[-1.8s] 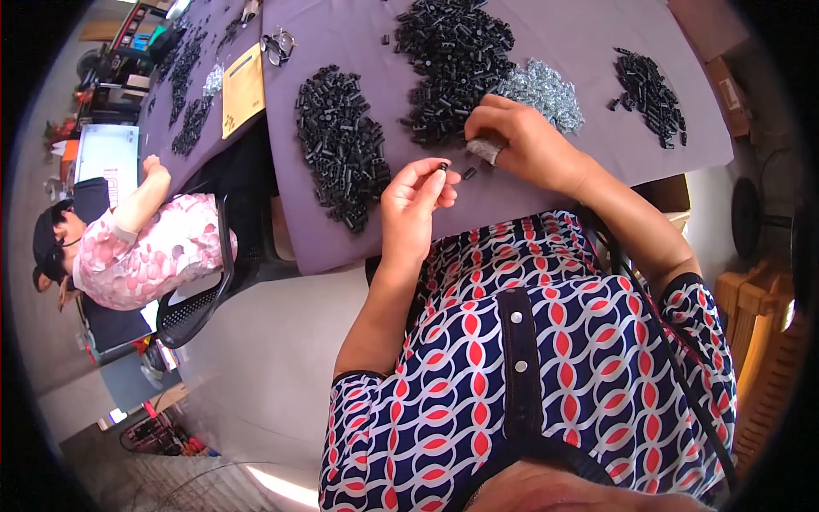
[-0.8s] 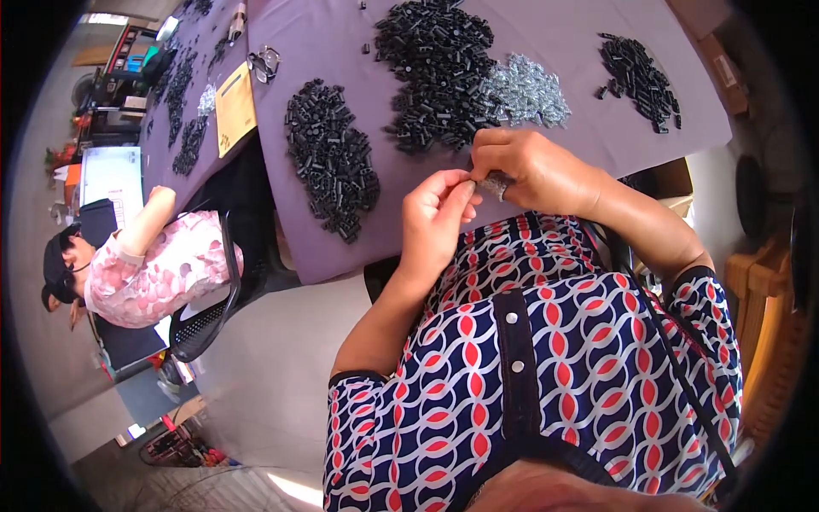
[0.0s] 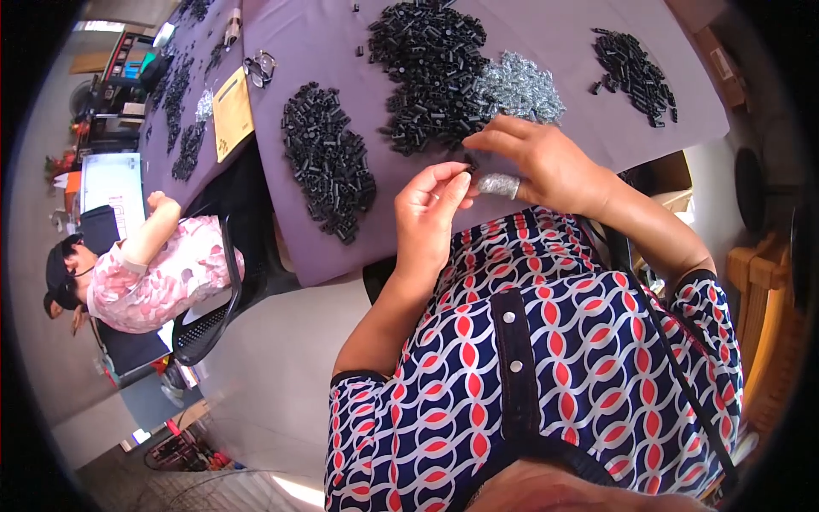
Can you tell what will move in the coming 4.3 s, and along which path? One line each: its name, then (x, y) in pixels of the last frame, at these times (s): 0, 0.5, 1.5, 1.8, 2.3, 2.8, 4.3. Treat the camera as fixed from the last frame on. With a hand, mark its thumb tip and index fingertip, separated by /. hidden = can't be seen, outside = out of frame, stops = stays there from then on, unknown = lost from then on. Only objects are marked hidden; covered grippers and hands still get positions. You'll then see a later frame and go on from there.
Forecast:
small black plastic tube: (470, 169) (476, 170) (484, 198) (493, 207) (497, 212) (498, 206) (580, 74)
small black plastic cap: hidden hidden (484, 186) (492, 193) (495, 196) (495, 198) hidden
left hand: (462, 176)/(466, 166) (461, 176)/(471, 171) (467, 192)/(489, 188) (473, 197)/(496, 195) (476, 201)/(501, 199) (477, 199)/(497, 195) (428, 170)/(419, 160)
right hand: (505, 182)/(472, 140) (477, 192)/(452, 151) (474, 214)/(459, 174) (482, 223)/(459, 183) (483, 230)/(460, 190) (488, 231)/(461, 191) (549, 139)/(538, 130)

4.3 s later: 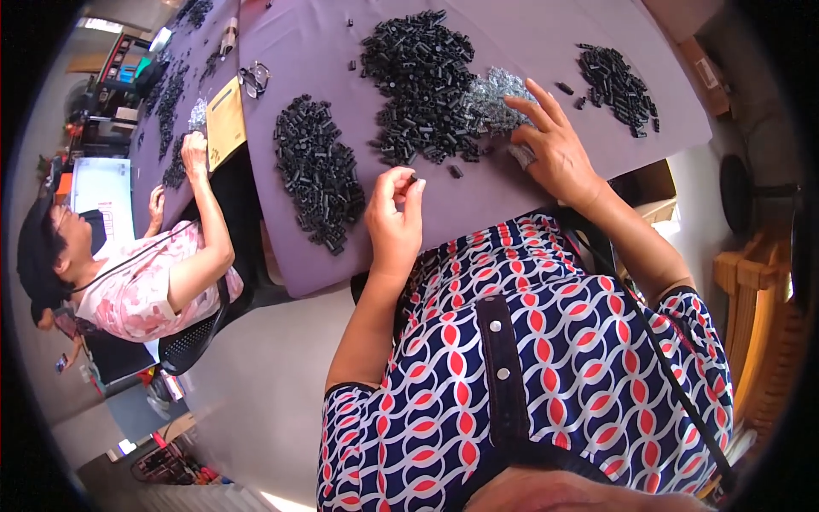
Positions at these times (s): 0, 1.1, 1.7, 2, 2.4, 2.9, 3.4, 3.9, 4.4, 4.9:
small black plastic tube: (413, 178) (461, 192) (457, 188) (468, 196) (468, 191) (478, 215) (443, 183) (453, 188) (467, 194) (479, 212)
left hand: (417, 181)/(408, 172) (463, 200)/(461, 187) (452, 191)/(449, 180) (464, 199)/(464, 190) (461, 195)/(466, 189) (479, 222)/(479, 214) (444, 190)/(443, 182) (452, 194)/(452, 186) (462, 197)/(465, 191) (467, 207)/(477, 209)
right hand: (534, 150)/(523, 141) (501, 193)/(485, 182) (491, 196)/(480, 186) (489, 196)/(480, 187) (500, 192)/(485, 181) (498, 223)/(487, 212) (510, 163)/(488, 147) (506, 179)/(477, 163) (490, 199)/(471, 189) (508, 213)/(485, 203)

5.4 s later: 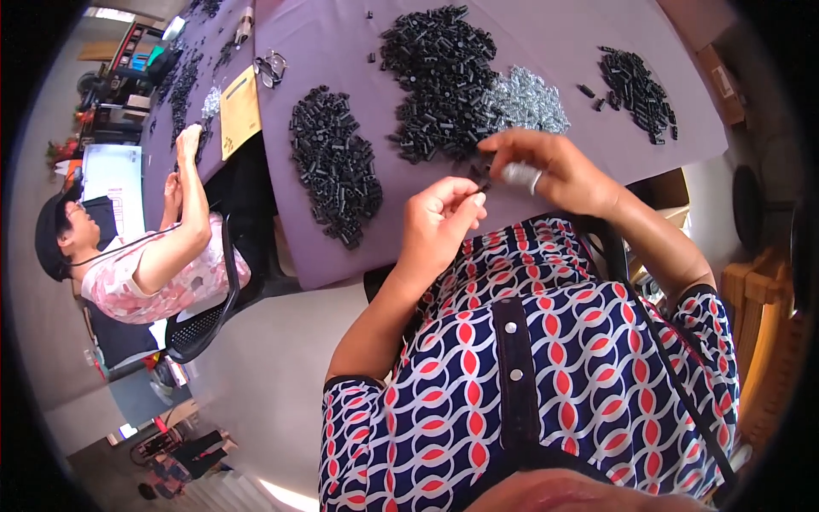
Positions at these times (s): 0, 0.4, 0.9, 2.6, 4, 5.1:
small black plastic tube: (482, 189) (483, 192) hidden (491, 201) (498, 203) (499, 215)
left hand: (479, 195)/(481, 191) (482, 199)/(483, 190) (485, 200)/(484, 190) (488, 205)/(489, 195) (489, 207)/(497, 201) (486, 207)/(503, 202)
right hand: (514, 179)/(489, 153) (503, 204)/(500, 181) (496, 194)/(496, 192) (505, 193)/(503, 187) (514, 185)/(505, 180) (492, 232)/(478, 189)

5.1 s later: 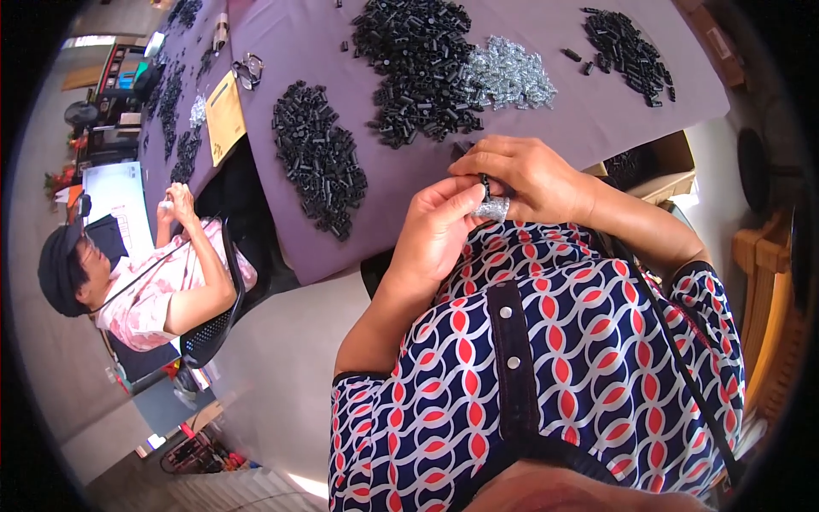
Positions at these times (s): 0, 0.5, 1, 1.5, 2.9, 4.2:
left hand: (472, 187)/(490, 180) (463, 185)/(481, 178) (468, 193)/(490, 186) (465, 186)/(482, 178) (476, 188)/(489, 183) (457, 155)/(450, 151)
right hand: (481, 212)/(461, 168) (480, 216)/(451, 160) (498, 182)/(476, 181) (489, 200)/(472, 171) (498, 204)/(490, 180) (544, 128)/(523, 109)

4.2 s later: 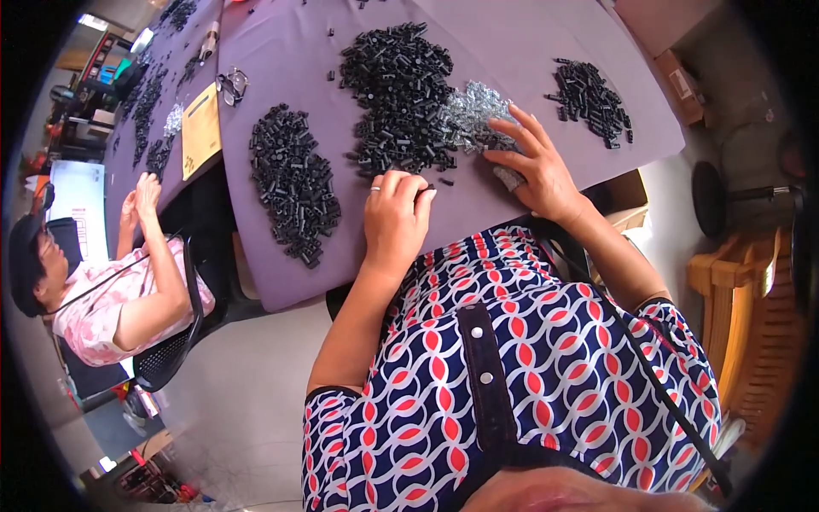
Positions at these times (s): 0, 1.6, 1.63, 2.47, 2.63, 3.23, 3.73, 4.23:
small black plastic tube: hidden (425, 183) (424, 181) (458, 215) (461, 216) (452, 216) (424, 207) (438, 210)
left hand: (429, 191)/(423, 186) (422, 188)/(419, 180) (422, 187)/(419, 180) (453, 220)/(455, 210) (454, 223)/(455, 212) (443, 221)/(449, 215) (413, 202)/(424, 206) (430, 205)/(435, 208)
right hand: (511, 169)/(493, 150) (524, 173)/(516, 160) (525, 173)/(519, 159) (488, 214)/(466, 189) (497, 220)/(470, 196) (469, 210)/(466, 198) (466, 198)/(447, 185) (463, 218)/(449, 206)

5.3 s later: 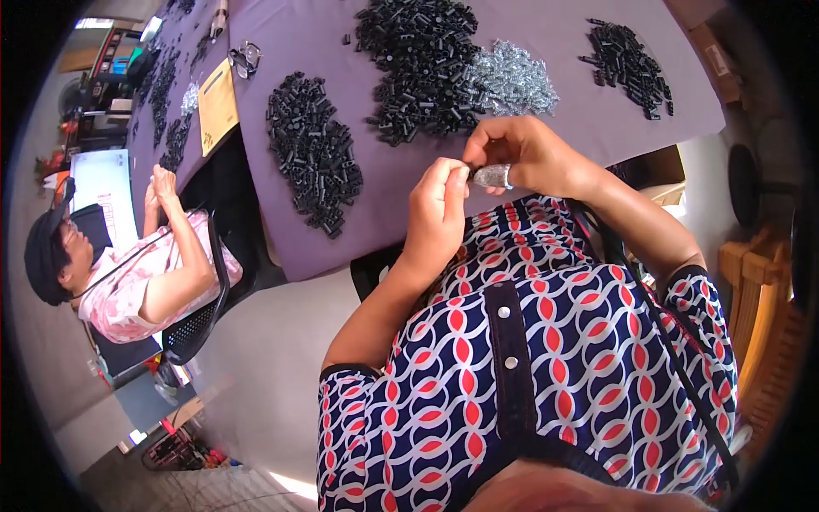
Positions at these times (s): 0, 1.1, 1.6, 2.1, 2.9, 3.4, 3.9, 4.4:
small black plastic tube: (470, 172) hidden hidden (468, 157) (483, 179) (483, 188) (488, 193) (489, 199)
small black plastic cap: hidden hidden hidden hidden (482, 165) (483, 172) (489, 177) (489, 185)
left hand: (461, 170)/(465, 176) (458, 162)/(460, 166) (469, 154)/(470, 160) (454, 150)/(470, 161) (470, 165)/(481, 164) (468, 174)/(487, 175) (465, 177)/(488, 178) (473, 189)/(491, 185)
right hand: (498, 183)/(477, 169) (490, 176)/(476, 164) (488, 159)/(481, 157) (503, 170)/(480, 127) (485, 195)/(456, 154) (482, 202)/(461, 162) (482, 214)/(456, 166) (482, 215)/(455, 172)

